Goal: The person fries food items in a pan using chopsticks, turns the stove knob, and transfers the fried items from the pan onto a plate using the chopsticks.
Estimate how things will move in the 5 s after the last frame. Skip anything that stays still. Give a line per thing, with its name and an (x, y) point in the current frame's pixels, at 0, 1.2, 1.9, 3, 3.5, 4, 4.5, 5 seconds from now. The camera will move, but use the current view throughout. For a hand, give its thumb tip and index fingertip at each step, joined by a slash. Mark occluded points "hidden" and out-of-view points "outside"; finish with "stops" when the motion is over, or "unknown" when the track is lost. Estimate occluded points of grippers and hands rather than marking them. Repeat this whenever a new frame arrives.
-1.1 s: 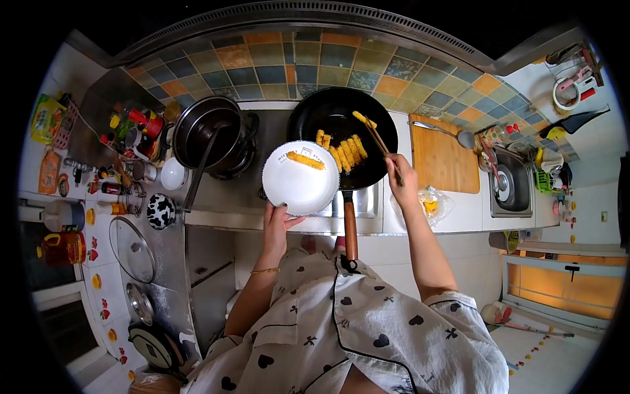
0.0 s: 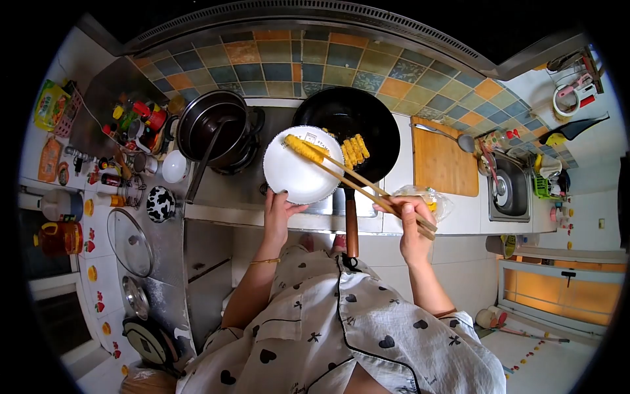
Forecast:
white plate: (303, 165) (280, 190) (281, 192) (281, 188) (280, 189) (278, 188) (277, 186) (281, 174)
pair of wooden chopsticks: (366, 191) (362, 165) (357, 166) (355, 180) (359, 179) (361, 181) (361, 179) (377, 176)
golden fried stick: (304, 150) (280, 179) (282, 181) (282, 178) (281, 178) (279, 177) (278, 175) (281, 163)
golden fried stick: (330, 143) (330, 143) (336, 149) (331, 155) (333, 155) (332, 158) (332, 158) (323, 137)
golden fried stick: (316, 149) (288, 172) (290, 174) (289, 170) (288, 171) (286, 170) (285, 168) (287, 156)
left hand: (284, 191)/(285, 178) (259, 214)/(262, 204) (259, 216)/(264, 207) (259, 212)/(264, 201) (259, 213)/(262, 203) (258, 212)/(261, 203) (258, 210)/(260, 200) (265, 197)/(266, 187)
right hand: (408, 204)/(393, 202) (379, 164)/(372, 166) (367, 166)/(364, 170) (364, 188)/(363, 190) (373, 183)/(371, 185) (373, 185)/(372, 187) (375, 182)/(372, 187) (407, 185)/(397, 187)

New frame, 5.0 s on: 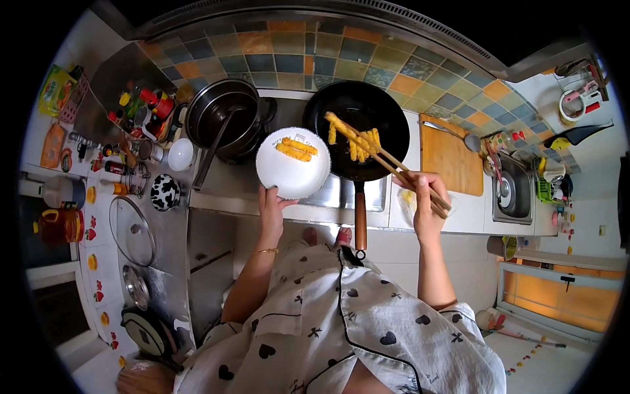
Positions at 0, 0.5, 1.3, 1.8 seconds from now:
white plate: (292, 164) (301, 158) (284, 171) (281, 172)
pair of wooden chopsticks: (392, 166) (348, 186) (373, 156) (359, 153)
golden fried stick: (341, 126) (298, 157) (281, 168) (278, 169)
golden fried stick: (299, 146) (308, 140) (292, 153) (289, 154)
left hand: (275, 186)/(276, 176) (283, 182)/(283, 171) (267, 195)/(267, 185) (264, 197)/(265, 187)
right hand: (421, 177)/(411, 179) (372, 194)/(367, 195) (392, 157)/(384, 158) (371, 150)/(367, 156)

